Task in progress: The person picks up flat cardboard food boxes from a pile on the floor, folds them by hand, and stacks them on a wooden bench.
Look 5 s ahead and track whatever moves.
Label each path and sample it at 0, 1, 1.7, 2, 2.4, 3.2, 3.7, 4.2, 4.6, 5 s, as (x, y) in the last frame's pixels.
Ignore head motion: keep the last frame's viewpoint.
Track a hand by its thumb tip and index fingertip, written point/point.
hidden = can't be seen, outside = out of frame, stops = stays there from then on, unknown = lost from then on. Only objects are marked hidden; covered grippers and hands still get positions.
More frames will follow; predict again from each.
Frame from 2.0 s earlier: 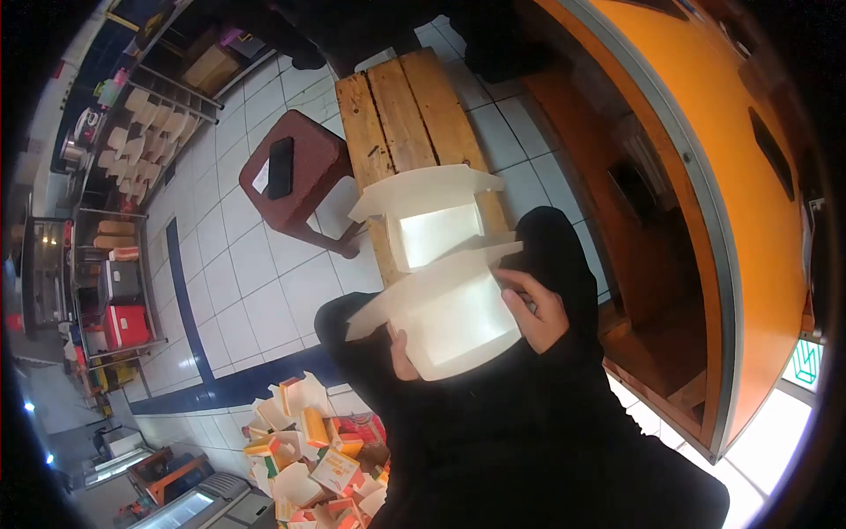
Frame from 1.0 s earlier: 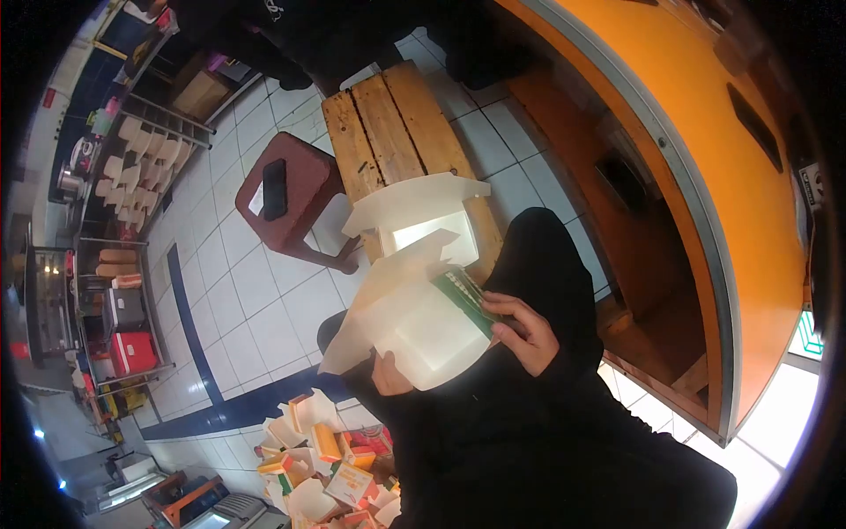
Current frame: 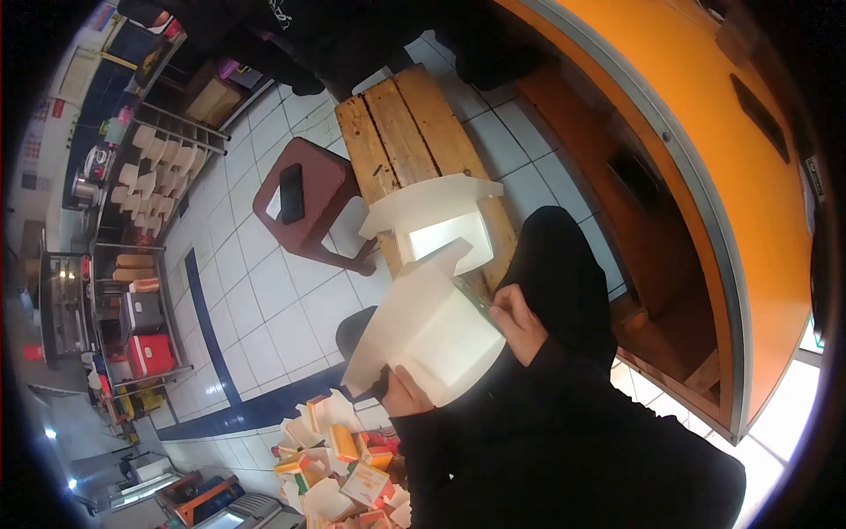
stack of nested cardboard food boxes: (440, 227) (440, 227) (440, 227) (440, 227) (440, 227) (440, 227) (405, 278) (418, 276) (429, 274) (432, 286)
orange and green food box: (436, 333) (424, 335) (434, 326) (440, 325) (459, 266) (420, 247) (425, 262) (428, 269) (432, 273) (436, 285)
orange and green food box: hidden (365, 417) (398, 423) (400, 414) (431, 346) (424, 394) (420, 403) stops
left hand: (399, 365)/(407, 365) (370, 384)/(373, 375) (382, 380)/(381, 368) (398, 364)/(395, 352) (398, 359)/(400, 346) (374, 389)/(378, 393) (381, 397)/(385, 399) stops
right hand: (495, 305)/(500, 300) (474, 327)/(478, 315) (475, 325)/(483, 307) (483, 310)/(486, 292) (495, 299)/(481, 267) (470, 222)/(464, 200) (465, 240)/(475, 230) (472, 239)/(474, 232) (466, 247)/(473, 229) (461, 245)/(465, 233)

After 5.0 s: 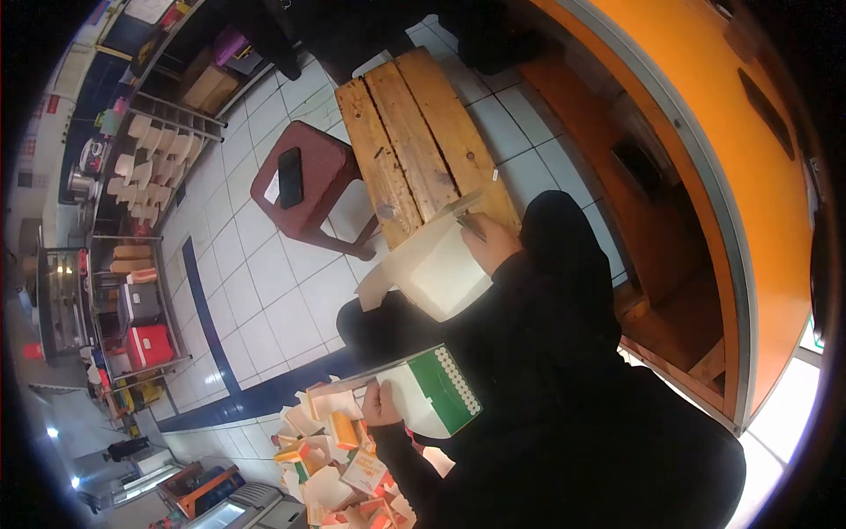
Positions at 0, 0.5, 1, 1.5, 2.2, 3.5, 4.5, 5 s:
orange and green food box: (423, 393) (422, 393) (423, 391) (424, 391) (414, 369) (426, 259) (435, 266) (430, 266)
left hand: (384, 378)/(392, 389) (385, 379)/(392, 389) (384, 378)/(391, 389) (387, 381)/(393, 383) (374, 374)/(380, 376) (394, 289)/(389, 278) (390, 289)/(387, 278) (387, 292)/(389, 275)
right hand: (467, 228)/(470, 216) (464, 223)/(466, 216) (463, 223)/(465, 213) (459, 220)/(464, 222) (463, 214)/(470, 212) (454, 207)/(453, 196) (470, 215)/(465, 208) (458, 214)/(465, 203)

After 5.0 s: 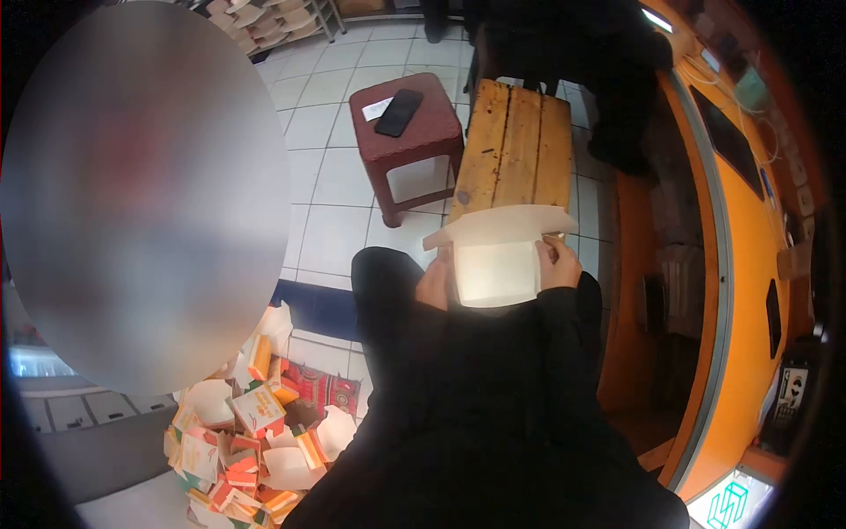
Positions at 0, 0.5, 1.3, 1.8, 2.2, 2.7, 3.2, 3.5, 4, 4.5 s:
orange and white food box: hidden hidden hidden (265, 397) (468, 319) (509, 259) stops
left hand: (441, 259)/(446, 247) (450, 266)/(451, 250) (317, 438)/(309, 437) (253, 398)/(239, 398) (504, 387)/(512, 370) (432, 260)/(435, 251) (438, 260)/(445, 245) (439, 262)/(444, 246) (439, 263)/(444, 246) (449, 268)/(444, 251)
right hand: (542, 240)/(547, 236) (543, 244)/(541, 243) (606, 271)/(609, 270) (572, 278)/(573, 268) (534, 301)/(515, 286) (569, 237)/(569, 228) (551, 240)/(551, 235) (553, 241)/(552, 235) (548, 231)/(550, 231) (547, 228)/(553, 229)

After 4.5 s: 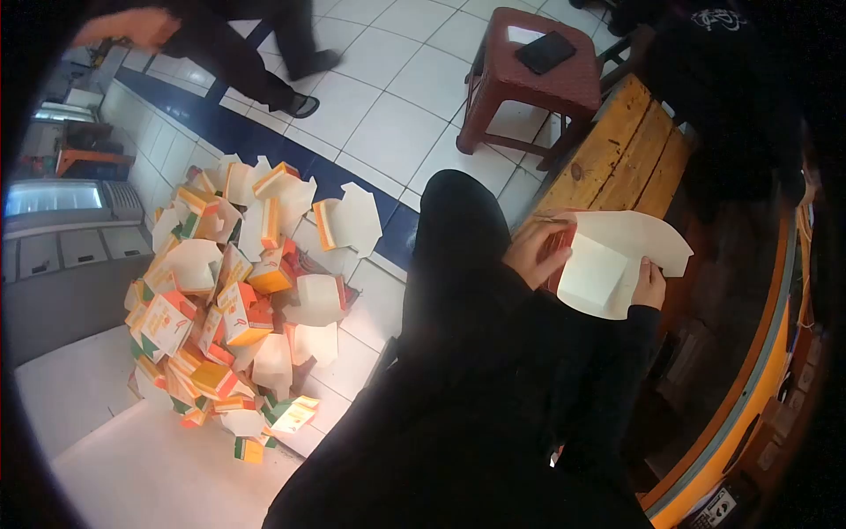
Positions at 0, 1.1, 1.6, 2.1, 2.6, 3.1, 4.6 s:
stack of nested cardboard food boxes: (582, 264) (569, 258) (569, 258) (569, 258) (569, 258) (569, 258) (605, 267)
orange and white food box: (348, 221) (348, 221) (337, 212) (331, 164) (613, 297) (637, 285) (620, 255)
left hand: (568, 248)/(566, 225) (333, 241)/(335, 233) (318, 241)/(313, 235) (312, 222)/(307, 215) (601, 378)/(614, 367) (557, 243)/(554, 233) (586, 240)/(583, 219)
right hand: (646, 254)/(644, 255) (659, 347)/(656, 347) (666, 347)/(664, 349) (670, 334)/(670, 329) (683, 347)/(674, 303) (680, 320)/(674, 300) (661, 268)/(661, 257)

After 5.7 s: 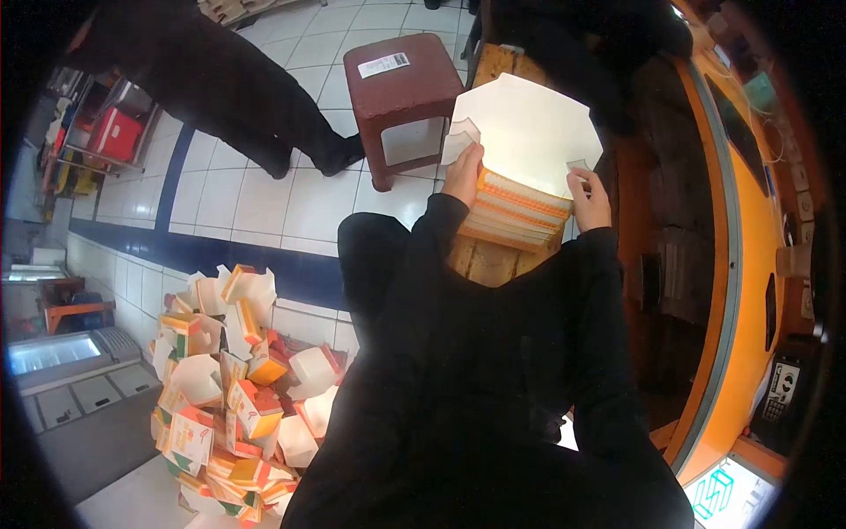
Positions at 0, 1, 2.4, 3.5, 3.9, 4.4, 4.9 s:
orange and white food box: (525, 148) (550, 176) hidden hidden hidden hidden hidden
red, orange and white food box: (313, 369) (313, 369) (563, 193) (531, 190) (529, 190) (536, 161) (541, 144)
left hand: (477, 144)/(482, 144) (318, 378)/(317, 382) (464, 160)/(444, 136) (477, 182)/(479, 172) (470, 184)/(472, 173) (479, 153)/(475, 155) (478, 140)/(472, 145)
right hand: (571, 173)/(575, 168) (600, 237)/(608, 228) (628, 206)/(623, 190) (583, 194)/(578, 186) (585, 194)/(583, 187) (586, 185)/(602, 173) (560, 219)/(593, 178)

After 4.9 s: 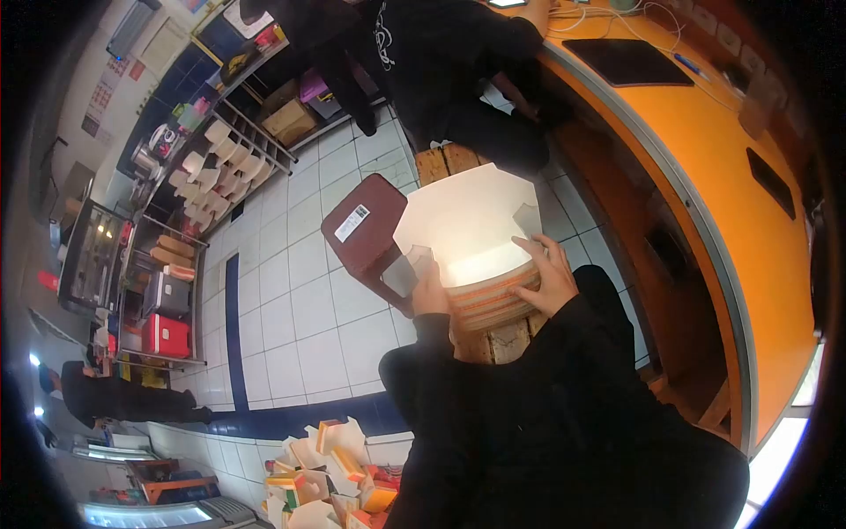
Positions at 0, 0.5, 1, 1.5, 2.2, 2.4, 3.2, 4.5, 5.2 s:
stack of nested cardboard food boxes: (489, 294) (487, 287) (487, 287) (502, 278) (509, 271) stops
red, orange and white food box: (473, 235) (472, 225) (472, 224) (468, 258) (470, 275) (470, 275) (470, 275) hidden hidden
printed orange and red food box: outside outside outside outside outside outside outside (514, 296) (484, 256)
left hand: (431, 260)/(435, 262) (427, 249)/(440, 263) (426, 246)/(437, 259) (431, 289)/(433, 282) (377, 505)/(372, 512) (387, 518)/(372, 516) outside (434, 336)/(417, 303) (426, 299)/(421, 268)
right hand: (516, 287)/(521, 237) (525, 291)/(537, 231) (528, 299)/(540, 238) (539, 311)/(546, 258) (595, 266)/(590, 240) (594, 277)/(593, 248) (605, 272)/(613, 247) (564, 252)/(540, 234) (538, 236)/(528, 232)

